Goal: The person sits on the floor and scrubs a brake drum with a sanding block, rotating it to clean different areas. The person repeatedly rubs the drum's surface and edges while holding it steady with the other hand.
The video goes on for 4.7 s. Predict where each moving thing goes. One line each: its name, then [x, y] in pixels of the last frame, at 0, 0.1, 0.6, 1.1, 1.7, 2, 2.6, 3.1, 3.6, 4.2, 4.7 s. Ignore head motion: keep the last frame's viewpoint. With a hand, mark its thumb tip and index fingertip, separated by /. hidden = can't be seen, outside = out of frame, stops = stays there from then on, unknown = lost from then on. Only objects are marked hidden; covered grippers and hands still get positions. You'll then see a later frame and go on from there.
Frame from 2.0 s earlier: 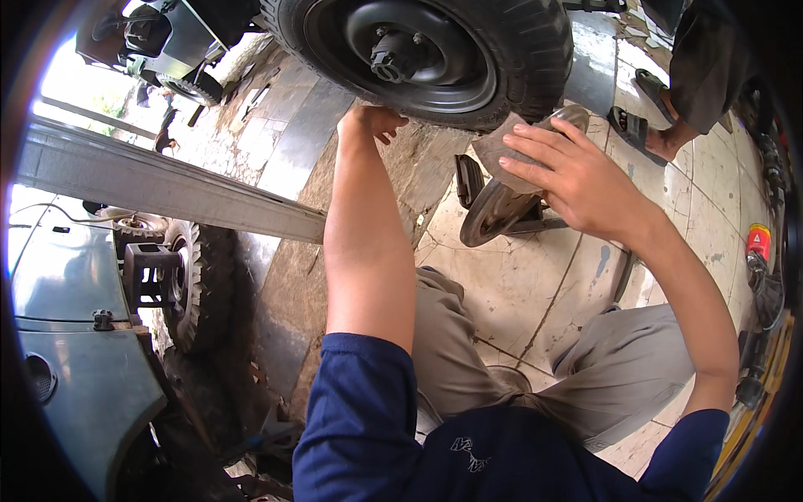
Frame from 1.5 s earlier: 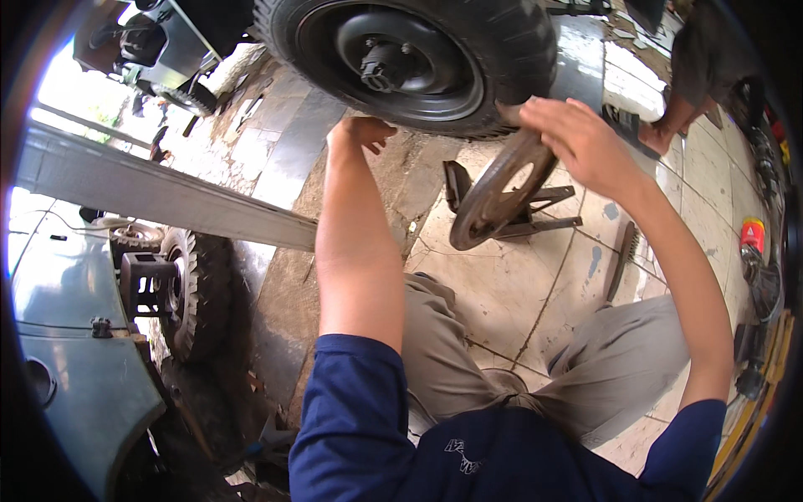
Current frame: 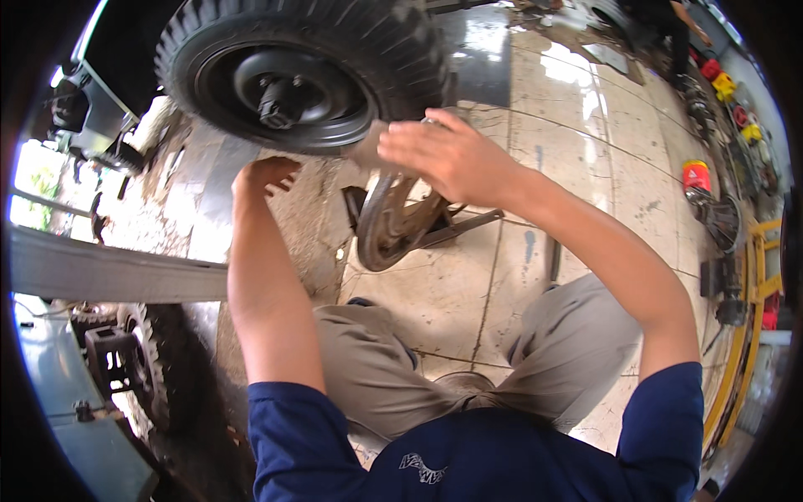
piece of brown sandpaper: [369, 148] [405, 105] [407, 115] [396, 164] [383, 173] [393, 157] [413, 144] [425, 140] [425, 135] [410, 154] [401, 166]
right hand: [417, 167]/[388, 147] [428, 138]/[410, 114] [429, 154]/[406, 125] [412, 158]/[398, 137] [408, 197]/[376, 156] [422, 181]/[394, 141] [436, 158]/[411, 129] [444, 148]/[421, 127] [445, 145]/[424, 124] [430, 158]/[396, 140] [421, 164]/[396, 151]

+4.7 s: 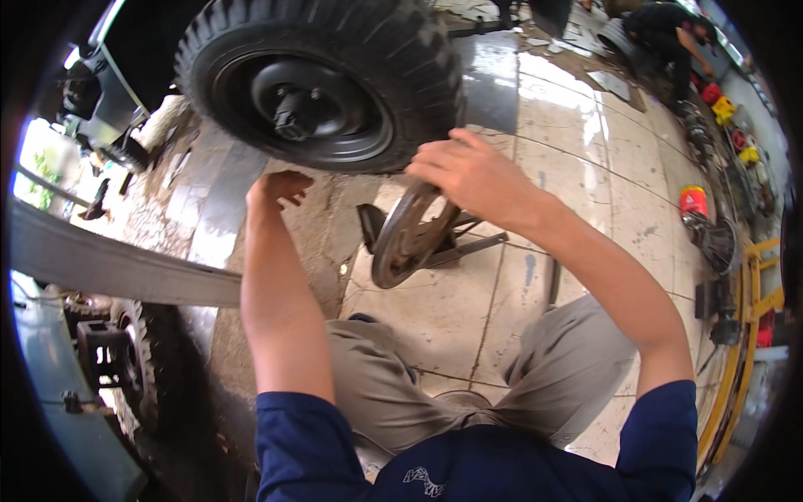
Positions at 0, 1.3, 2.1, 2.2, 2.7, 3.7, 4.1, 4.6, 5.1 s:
rusty round brake drum plate: [417, 231] [427, 220] [436, 216] [441, 213] [428, 221] [427, 229] [428, 223] [428, 215] [430, 214]
piece of brown sandpaper: [424, 184] [453, 151] [465, 152] [476, 148] [454, 155] [438, 176] [450, 166] [458, 155] [461, 157]
right hand: [443, 183]/[420, 169] [472, 163]/[452, 141] [473, 163]/[454, 143] [474, 163]/[457, 143] [470, 164]/[451, 142] [462, 177]/[443, 157] [453, 181]/[436, 162] [453, 174]/[438, 156] [458, 171]/[443, 150]

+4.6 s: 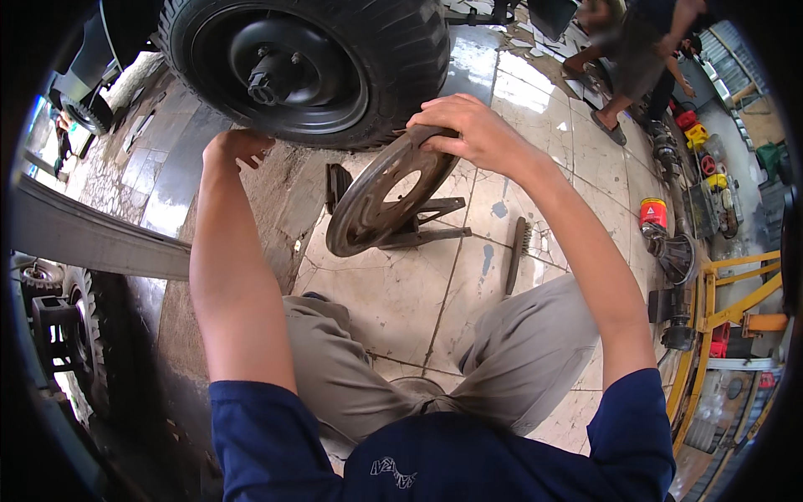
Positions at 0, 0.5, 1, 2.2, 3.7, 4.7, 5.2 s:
piece of brown sandpaper: [429, 133] [431, 135] [442, 133] [428, 132] hidden [422, 143] [394, 154]
left hand: [271, 144]/[266, 144] [265, 146]/[259, 146] [266, 144]/[260, 147] [264, 143]/[257, 146] [267, 145]/[262, 147] [267, 142]/[259, 144] [251, 146]/[251, 146]
right hand: [422, 151]/[408, 132] [427, 149]/[414, 127] [437, 147]/[425, 124] [426, 151]/[417, 130] [366, 185]/[355, 162] [416, 163]/[405, 141] [396, 173]/[387, 148]

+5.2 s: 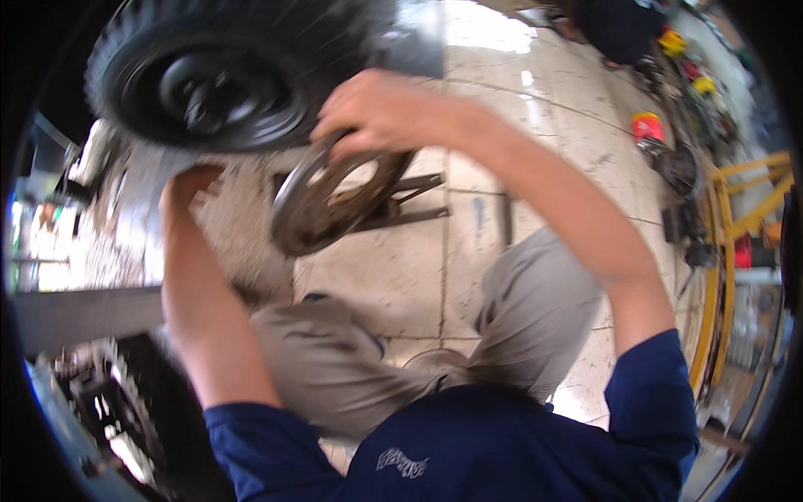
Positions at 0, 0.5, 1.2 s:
rusty round brake drum plate: [340, 192] [355, 169] [343, 180]
piece of brown sandpaper: [329, 142] [366, 110] [330, 145]
right hand: [335, 161]/[321, 138] [364, 131]/[353, 114] [334, 170]/[324, 148]

